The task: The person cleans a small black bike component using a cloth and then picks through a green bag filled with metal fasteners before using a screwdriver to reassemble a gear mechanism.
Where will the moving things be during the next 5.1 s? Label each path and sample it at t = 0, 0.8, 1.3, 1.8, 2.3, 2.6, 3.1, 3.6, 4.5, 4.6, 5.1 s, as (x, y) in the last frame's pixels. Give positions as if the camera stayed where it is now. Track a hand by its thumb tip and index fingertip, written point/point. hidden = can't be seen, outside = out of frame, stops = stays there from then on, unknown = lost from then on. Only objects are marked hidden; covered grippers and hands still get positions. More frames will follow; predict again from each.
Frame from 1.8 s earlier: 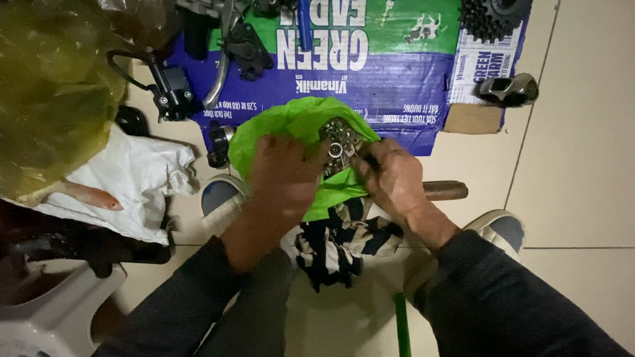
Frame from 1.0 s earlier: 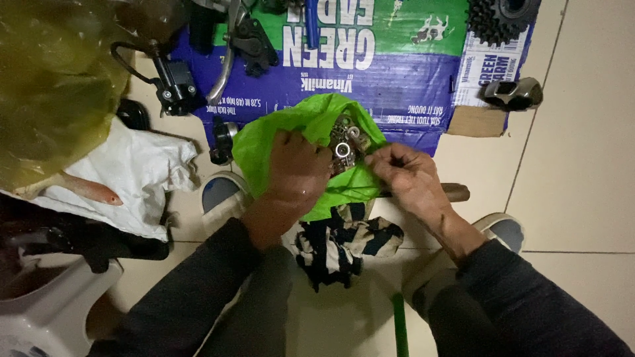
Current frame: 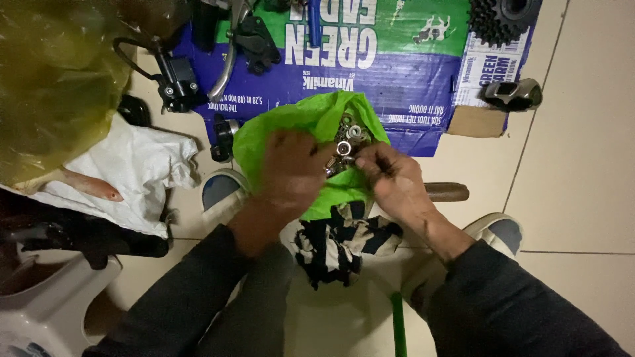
green plastic bag of metal fasteners: (314, 147) (312, 149) (315, 151) (312, 154) (311, 157) (315, 156) (313, 158) (312, 159) (312, 157) (313, 156) (313, 164)
left hand: (321, 161)/(332, 148) (308, 166)/(303, 147) (311, 189)/(335, 177) (297, 183)/(299, 183) (302, 186)/(302, 187) (306, 185)/(306, 184) (298, 188)/(298, 194) (300, 194)/(292, 202) (312, 191)/(307, 186) (311, 190)/(308, 185) (309, 190)/(310, 172)
right hand: (358, 160)/(356, 159) (355, 178)/(339, 163) (361, 195)/(343, 194) (343, 185)/(333, 181) (333, 173)/(332, 186) (332, 177)/(337, 194) (343, 184)/(342, 175) (332, 191)/(337, 192) (329, 184)/(329, 186) (327, 182)/(329, 183) (417, 141)/(413, 138)

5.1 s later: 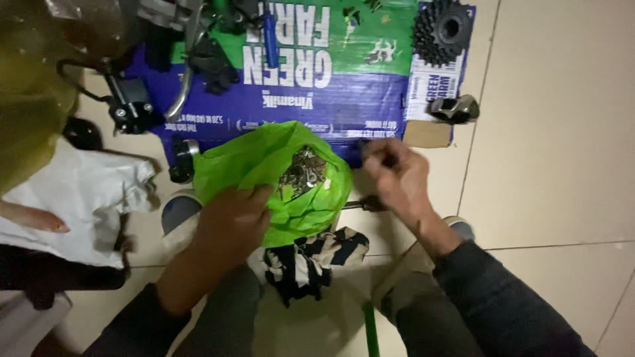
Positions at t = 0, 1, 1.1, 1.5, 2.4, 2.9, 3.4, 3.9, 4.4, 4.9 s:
green plastic bag of metal fasteners: (273, 181) (275, 179) (275, 179) (276, 179) (271, 174) (272, 175) (271, 174) (277, 167) stops
short black bolt: (363, 145) (399, 107) (402, 106) (404, 101) stops
left hand: (270, 208)/(271, 190) (275, 211)/(276, 196) (274, 211)/(278, 194) (272, 212)/(274, 189) (281, 215)/(296, 201) (252, 208)/(256, 203) (262, 185)/(262, 179) (278, 170)/(267, 140) (274, 142)/(268, 131) (278, 186)/(278, 155)
right hand: (370, 156)/(366, 153) (398, 112)/(403, 111) (399, 111)/(402, 113) (397, 138)/(400, 140) (320, 201)/(318, 189) (321, 194)/(304, 173) (310, 200)/(291, 175) (333, 193)/(306, 144) (333, 165)/(322, 142) (326, 178)/(318, 163)

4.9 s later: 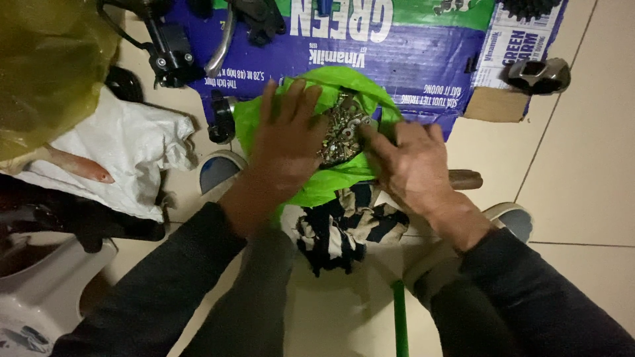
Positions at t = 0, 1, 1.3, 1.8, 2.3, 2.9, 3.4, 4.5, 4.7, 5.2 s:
thin dark bolt: hidden hidden hidden hidden (355, 138) (357, 146) (358, 154) (361, 152) (361, 152) (382, 131)
left hand: (318, 154)/(322, 120) (331, 144)/(334, 135) (331, 148)/(329, 137) (331, 149)/(334, 141) (350, 137)/(352, 129) (349, 141)/(349, 131) (348, 148)/(351, 139) stops
right hand: (373, 150)/(365, 131) (374, 171)/(379, 167) (375, 171)/(379, 168) (372, 170)/(378, 170) (369, 151)/(359, 138) (362, 153)/(359, 145) (369, 156)/(365, 158) (369, 154)/(365, 150) (368, 153)/(366, 149) (386, 132)/(378, 130)

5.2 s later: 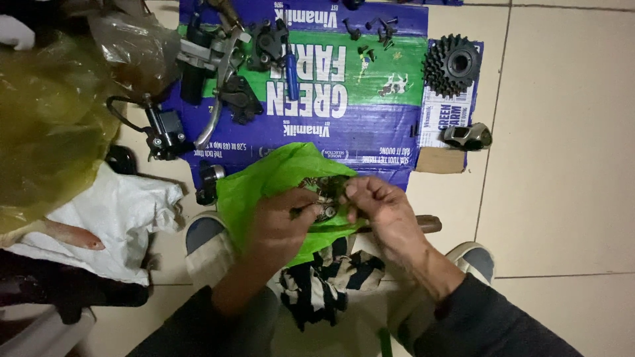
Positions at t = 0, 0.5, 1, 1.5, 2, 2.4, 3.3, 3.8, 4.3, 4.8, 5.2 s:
thin dark bolt: (344, 188) (354, 174) hidden hidden hidden hidden hidden hidden hidden hidden hidden
left hand: (316, 207)/(319, 199) (313, 205)/(317, 196) (292, 197)/(288, 175) (274, 181)/(277, 147) (258, 180)/(271, 143) (283, 203)/(276, 185) (278, 217)/(279, 212) (285, 271)/(283, 231) (280, 237)/(276, 236) (296, 240)/(295, 238) (324, 283)/(288, 254)
right hand: (347, 190)/(341, 187) (361, 175)/(357, 182) (328, 210)/(328, 186) (324, 195)/(315, 169) (324, 193)/(316, 171) (320, 205)/(304, 187) (319, 228)/(298, 214) (326, 226)/(306, 216) (306, 259)/(309, 233) (342, 239)/(335, 232) (335, 244)/(342, 224)

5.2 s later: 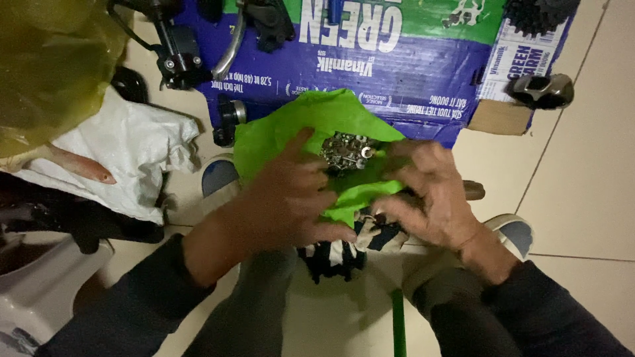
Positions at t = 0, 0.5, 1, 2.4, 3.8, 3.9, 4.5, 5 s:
left hand: (358, 243)/(319, 207) (364, 258)/(359, 217) (363, 242)/(350, 186) (357, 169)/(360, 136) (331, 112)/(337, 81) (321, 110)/(333, 77) (310, 124)/(316, 108) (304, 129)/(311, 119)
right hand: (373, 202)/(382, 180) (375, 178)/(372, 168) (386, 187)/(373, 175) (388, 167)/(392, 139) (373, 137)/(366, 100) (371, 138)/(367, 99) (370, 169)/(337, 138) (369, 175)/(339, 152)

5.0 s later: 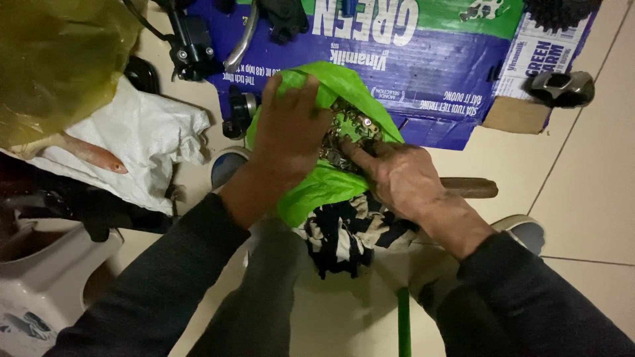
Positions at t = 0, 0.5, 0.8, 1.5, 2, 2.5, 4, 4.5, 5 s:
small metal fastener: hidden hidden hidden hidden hidden hidden hidden (342, 165) (364, 163)
left hand: (314, 124)/(322, 113) (315, 125)/(320, 118) (320, 125)/(323, 120) (325, 130)/(321, 129) (319, 121)/(317, 125) (347, 215)/(346, 187) (307, 208)/(317, 181) (311, 198)/(319, 182) (318, 196)/(319, 184)
right hand: (379, 172)/(348, 148) (378, 181)/(355, 172) (379, 181)/(355, 174) (382, 182)/(362, 168) (389, 184)/(376, 139) (364, 191)/(362, 186) (347, 166)/(331, 149) (338, 173)/(348, 175) (362, 165)/(361, 162)

